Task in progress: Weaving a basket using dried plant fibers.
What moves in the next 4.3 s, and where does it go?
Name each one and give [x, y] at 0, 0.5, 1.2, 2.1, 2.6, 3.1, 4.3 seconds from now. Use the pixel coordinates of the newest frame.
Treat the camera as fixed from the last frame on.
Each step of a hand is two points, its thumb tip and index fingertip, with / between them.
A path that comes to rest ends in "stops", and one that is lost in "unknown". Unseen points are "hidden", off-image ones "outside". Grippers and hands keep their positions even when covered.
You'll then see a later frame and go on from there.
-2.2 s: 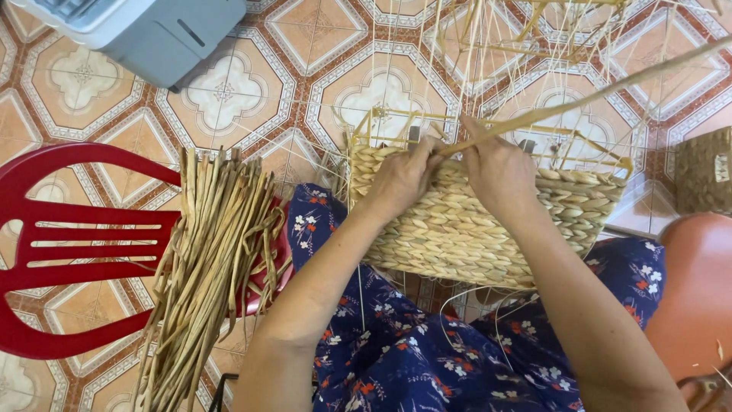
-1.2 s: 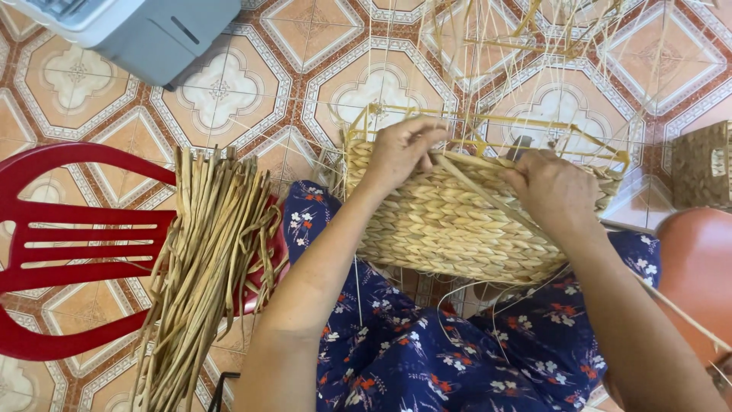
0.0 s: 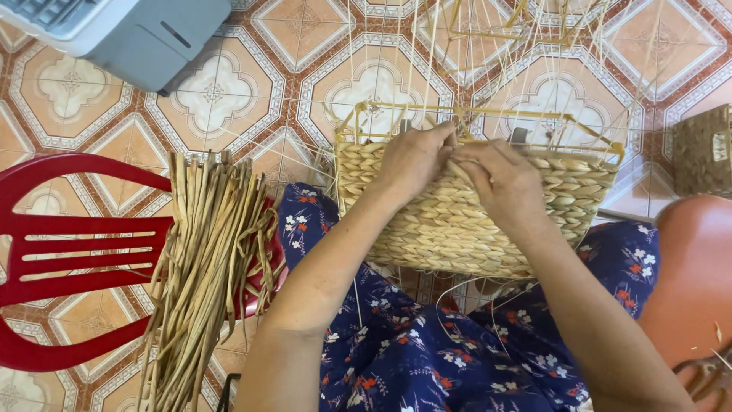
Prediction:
long dried fiber strand: [460, 172] [484, 161] [512, 155] [397, 86] [403, 85] [397, 100] [458, 157]
short dried fiber strand: [511, 166] [506, 213] hidden [472, 170] [514, 180] [507, 186] [484, 200]
left hand: [452, 148]/[450, 152] [447, 145]/[452, 131] [465, 169]/[468, 156] [478, 198]/[453, 176] [475, 182]/[455, 176] [475, 191]/[460, 182] [463, 172]/[452, 157]
right hand: [461, 166]/[465, 155] [495, 167]/[515, 168] [558, 149]/[568, 150] [486, 133]/[473, 136] [479, 140]/[479, 134] [472, 149]/[475, 143] [506, 150]/[508, 146]

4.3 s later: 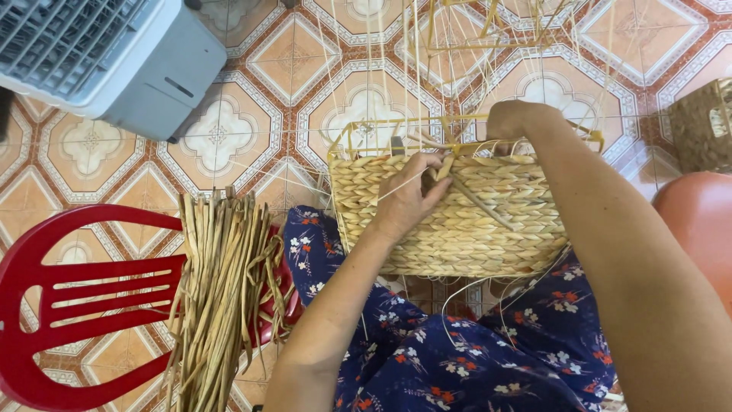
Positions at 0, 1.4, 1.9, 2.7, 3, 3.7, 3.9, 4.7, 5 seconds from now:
long dried fiber strand: [444, 166] [489, 144] [491, 144] [493, 146] [500, 147] [419, 139] [542, 314] [632, 213] [627, 261]
short dried fiber strand: [480, 204] [488, 185] [491, 189] [503, 193] [503, 193] [491, 186] [479, 187] [496, 181] [474, 136]
left hand: [451, 179]/[438, 166] [426, 165]/[420, 146] [464, 161]/[464, 155] [468, 158]/[470, 146] [472, 174]/[458, 167] [464, 186]/[483, 179] [552, 271]/[578, 233] [461, 169]/[472, 158] [461, 157]/[459, 153]
right hand: [495, 152]/[497, 148] [497, 143]/[501, 148] [498, 136]/[490, 140] [580, 82]/[569, 77] [575, 143]/[564, 141] [501, 187]/[496, 155] [494, 193]/[489, 173] [528, 184]/[510, 175] [481, 155]/[480, 143]

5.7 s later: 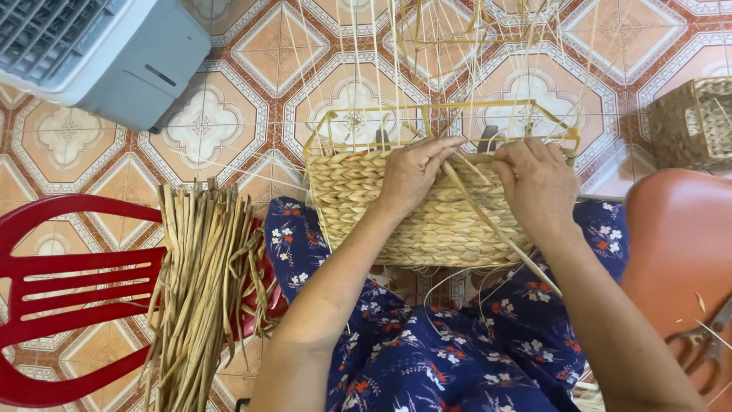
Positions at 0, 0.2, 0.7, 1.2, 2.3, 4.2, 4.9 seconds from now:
long dried fiber strand: [500, 231] [457, 185] [570, 91] [603, 159] [602, 205] [584, 211] [583, 211]
short dried fiber strand: [480, 159] [480, 161] [479, 167] [479, 171] [491, 141] hidden hidden
left hand: [452, 151]/[464, 144] [451, 145]/[457, 141] [457, 153]/[454, 151] [467, 159]/[475, 159] [476, 151]/[473, 153] unknown
right hand: [496, 162]/[505, 158] [475, 200]/[486, 184] [485, 158]/[484, 142] [498, 166]/[507, 140] [521, 143]/[511, 138] [513, 154]/[521, 153] [513, 148]/[523, 153]

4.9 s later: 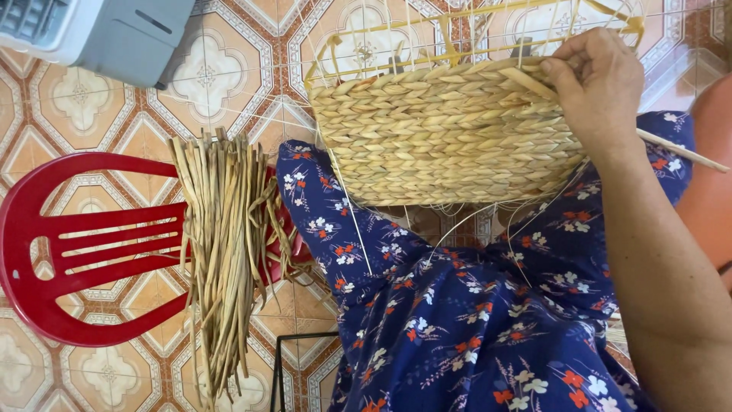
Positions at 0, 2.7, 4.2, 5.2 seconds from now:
partly woven basket on yellow frame: [457, 120] [477, 144] [434, 165] [441, 136]
long dried fiber strand: [643, 135] [558, 117] [589, 154] [466, 148]
thick dried fiber strand: hidden [175, 177] hidden [669, 100]
left hand: [120, 371]/[119, 349] [174, 188]/[172, 174] [490, 108]/[483, 97] [493, 112]/[489, 101]
right hand: [555, 66]/[567, 71] [578, 100]/[569, 96] outside [510, 91]/[511, 71]

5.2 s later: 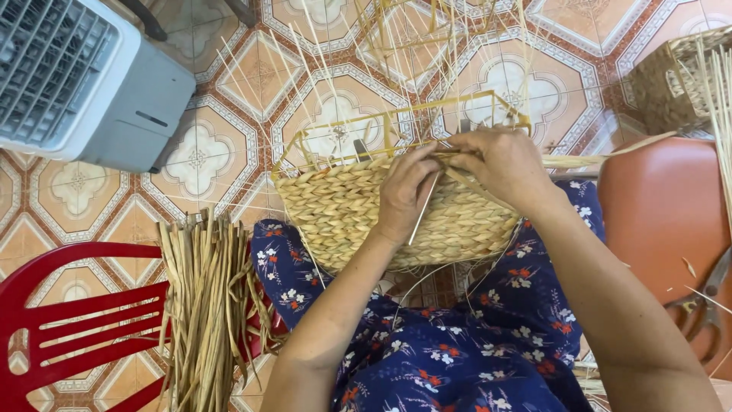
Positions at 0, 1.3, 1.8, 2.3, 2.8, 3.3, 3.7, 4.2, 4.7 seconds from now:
long dried fiber strand: [426, 206] [500, 71] [551, 153] [557, 118] [561, 117] [589, 127] [588, 192] [527, 227] [524, 222]
thick dried fiber strand: [578, 161] [591, 181] [549, 200] [594, 215] [600, 186] [617, 169] [610, 150] [627, 170] [634, 211]
left hand: [444, 175]/[439, 166] [446, 144]/[448, 147] [457, 147]/[463, 149] [449, 156]/[433, 142] [458, 163]/[453, 130] [472, 153]/[473, 149] [459, 152]/[462, 148] [473, 155]/[478, 161] [476, 165]/[471, 138]
right hand: [454, 159]/[453, 143] [466, 153]/[466, 147] [511, 155]/[523, 144] [476, 173]/[490, 145] [481, 166]/[479, 159] [491, 158]/[487, 150] [480, 146]/[478, 120] [514, 164]/[522, 131] [519, 160]/[538, 153]

